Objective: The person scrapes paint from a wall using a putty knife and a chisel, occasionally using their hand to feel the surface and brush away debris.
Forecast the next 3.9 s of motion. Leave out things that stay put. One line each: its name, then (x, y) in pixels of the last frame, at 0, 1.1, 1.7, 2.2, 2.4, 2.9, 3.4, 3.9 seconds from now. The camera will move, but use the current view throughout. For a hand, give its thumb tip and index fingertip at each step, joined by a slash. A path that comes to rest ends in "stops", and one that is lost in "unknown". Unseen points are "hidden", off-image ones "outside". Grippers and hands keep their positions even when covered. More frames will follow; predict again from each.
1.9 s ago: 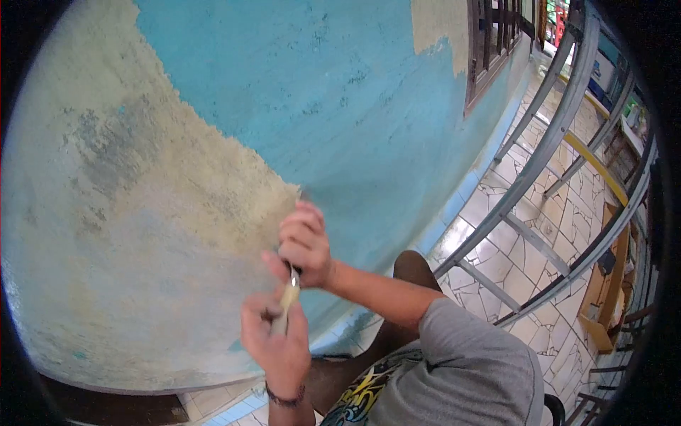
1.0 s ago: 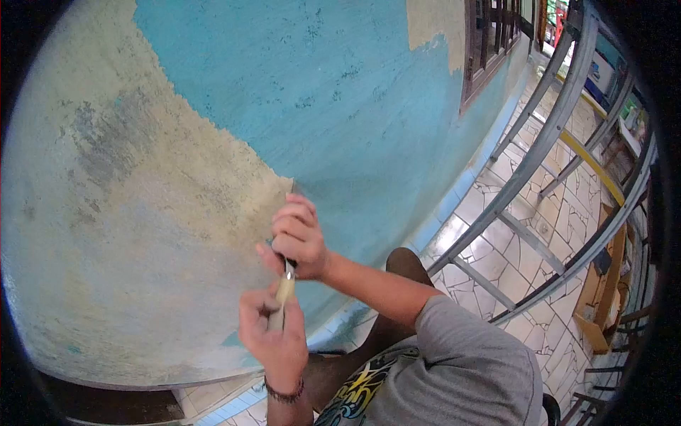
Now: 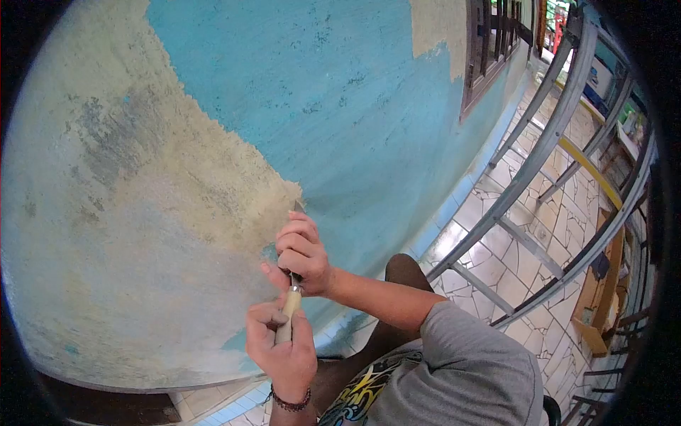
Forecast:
left hand: (297, 306)/(282, 309) (300, 305)/(285, 310) (302, 309)/(287, 313) (299, 313)/(289, 320) (298, 315)/(287, 320) (299, 312)/(288, 318) (298, 318)/(287, 323) (298, 316)/(287, 324)
right hand: (268, 258)/(293, 262) (274, 264)/(297, 266) (275, 261)/(298, 263) (273, 271)/(296, 270) (274, 270)/(297, 270) (275, 270)/(298, 270) (271, 279)/(294, 278) (275, 271)/(298, 272)

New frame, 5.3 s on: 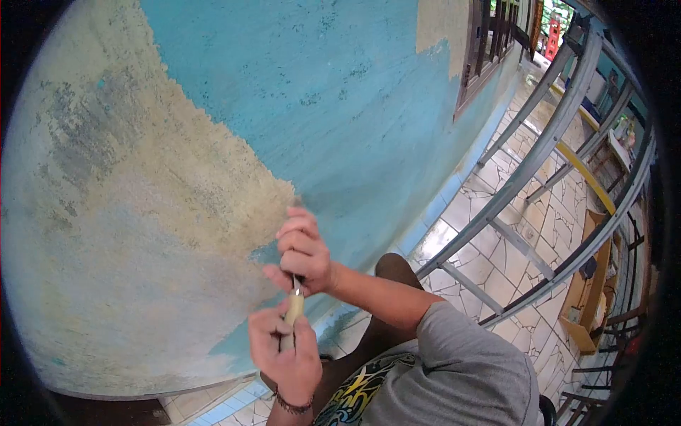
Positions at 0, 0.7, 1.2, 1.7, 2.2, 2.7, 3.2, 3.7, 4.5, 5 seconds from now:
putty knife with cream handle: (297, 279) (292, 274) (295, 270) (300, 270) (295, 273) (320, 275) (337, 251) (341, 250) (352, 250) (351, 241)
left hand: (300, 319)/(288, 327) (292, 316)/(281, 326) (294, 315)/(286, 323) (306, 311)/(295, 322) (298, 302)/(289, 311) (329, 312)/(324, 311) (328, 256)/(333, 228) (332, 239)/(333, 220) (340, 237)/(343, 226) (341, 230)/(345, 219)
right hand: (268, 270)/(295, 269) (263, 262)/(292, 262) (264, 261)/(287, 257) (266, 258)/(294, 254) (266, 259)/(286, 256) (338, 299)/(319, 293) (354, 264)/(335, 246) (353, 266)/(337, 243) (361, 262)/(346, 241) (360, 253)/(346, 234)

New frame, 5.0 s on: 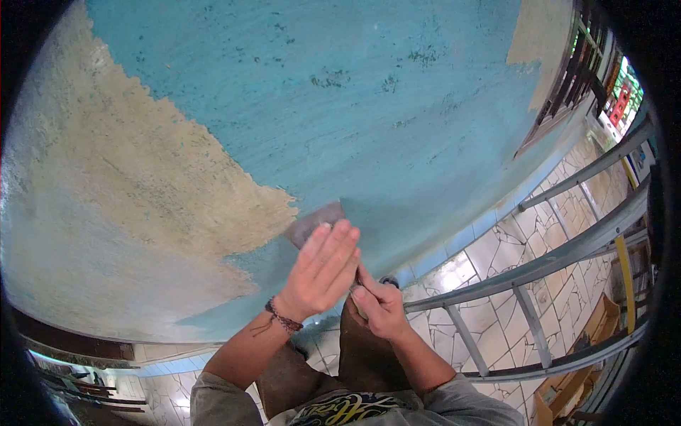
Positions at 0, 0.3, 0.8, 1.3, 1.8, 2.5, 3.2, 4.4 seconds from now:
putty knife with cream handle: (351, 277) (359, 275) (354, 274) (345, 289) (357, 275) (377, 275) (386, 253) (337, 279)
left hand: (342, 261)/(351, 251) (354, 263)/(356, 253) (347, 263)/(352, 253) (343, 277)/(345, 268) (351, 259)/(356, 251) (372, 261)/(379, 252) (382, 238)/(386, 229) (331, 259)/(338, 243)
right hand: (357, 293)/(350, 262) (362, 292)/(355, 262) (357, 294)/(350, 265) (350, 306)/(343, 279) (361, 288)/(354, 261) (380, 286)/(373, 259) (389, 271)/(382, 241) (346, 292)/(337, 255)

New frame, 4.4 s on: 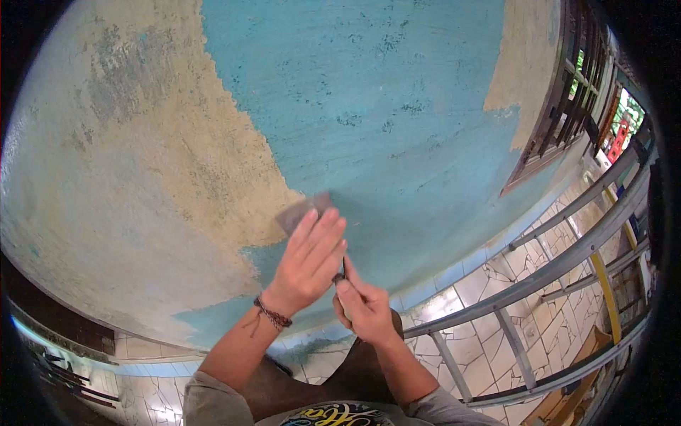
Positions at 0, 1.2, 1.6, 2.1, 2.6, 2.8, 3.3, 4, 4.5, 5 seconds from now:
putty knife with cream handle: (336, 272) (324, 277) (323, 275) (321, 267) (318, 276) (317, 275) (315, 255) (313, 259) (314, 265) (319, 280)
left hand: (334, 254)/(340, 240) (319, 262)/(328, 247) (314, 260)/(326, 247) (317, 249)/(322, 236) (308, 259)/(319, 246) (312, 259)/(318, 251) (304, 246)/(316, 231) (298, 242)/(312, 227) (304, 250)/(316, 236) (316, 259)/(322, 246)
right hand: (342, 284)/(337, 256) (331, 289)/(328, 259) (329, 288)/(326, 260) (327, 283)/(323, 249) (324, 289)/(322, 257) (322, 292)/(320, 261) (322, 273)/(320, 238) (322, 279)/(316, 244) (322, 282)/(320, 247) (332, 301)/(325, 265)

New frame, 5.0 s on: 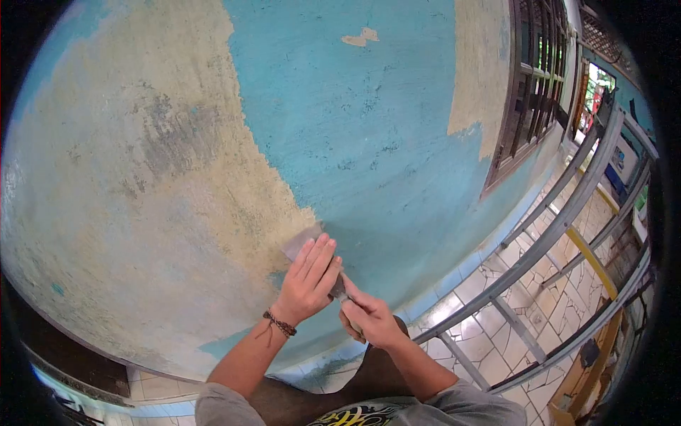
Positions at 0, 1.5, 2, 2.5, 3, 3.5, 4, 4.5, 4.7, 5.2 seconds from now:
putty knife with cream handle: (335, 288) (339, 281) (340, 279) (339, 275) (339, 279) (334, 274) (331, 272) (334, 272) (329, 273) (327, 277)
left hand: (331, 271)/(335, 260) (333, 267)/(337, 257) (334, 264)/(338, 255) (336, 259)/(340, 251) (333, 260)/(338, 252) (330, 261)/(335, 252) (326, 251)/(329, 249) (325, 249)/(330, 245) (323, 252)/(327, 247) (320, 253)/(322, 251)

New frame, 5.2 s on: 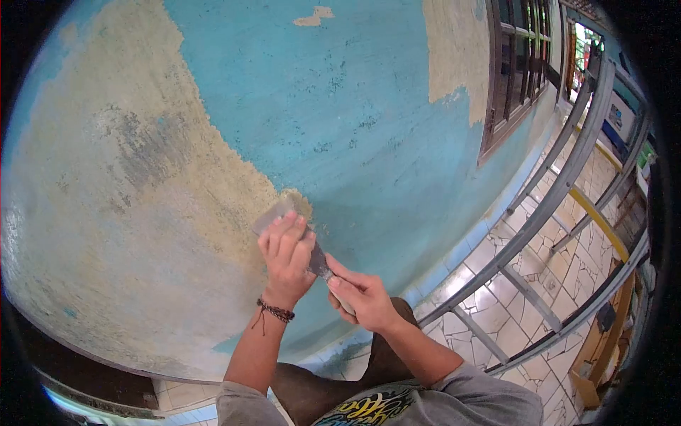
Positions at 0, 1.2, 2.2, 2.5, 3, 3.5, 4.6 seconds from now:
putty knife with cream handle: (318, 263) (316, 259) (307, 253) (304, 245) (301, 248) (294, 239) (291, 248)
left hand: (308, 240)/(309, 237) (309, 232)/(307, 230) (296, 227)/(297, 227) (294, 218)/(293, 217) (294, 223)/(293, 219) (288, 213)/(285, 209) (282, 220)/(278, 212)
right hand: (332, 279)/(322, 257) (330, 274)/(321, 251) (323, 273)/(313, 247) (321, 264)/(312, 238) (320, 271)/(310, 244) (313, 262)/(304, 235) (307, 266)/(298, 238)

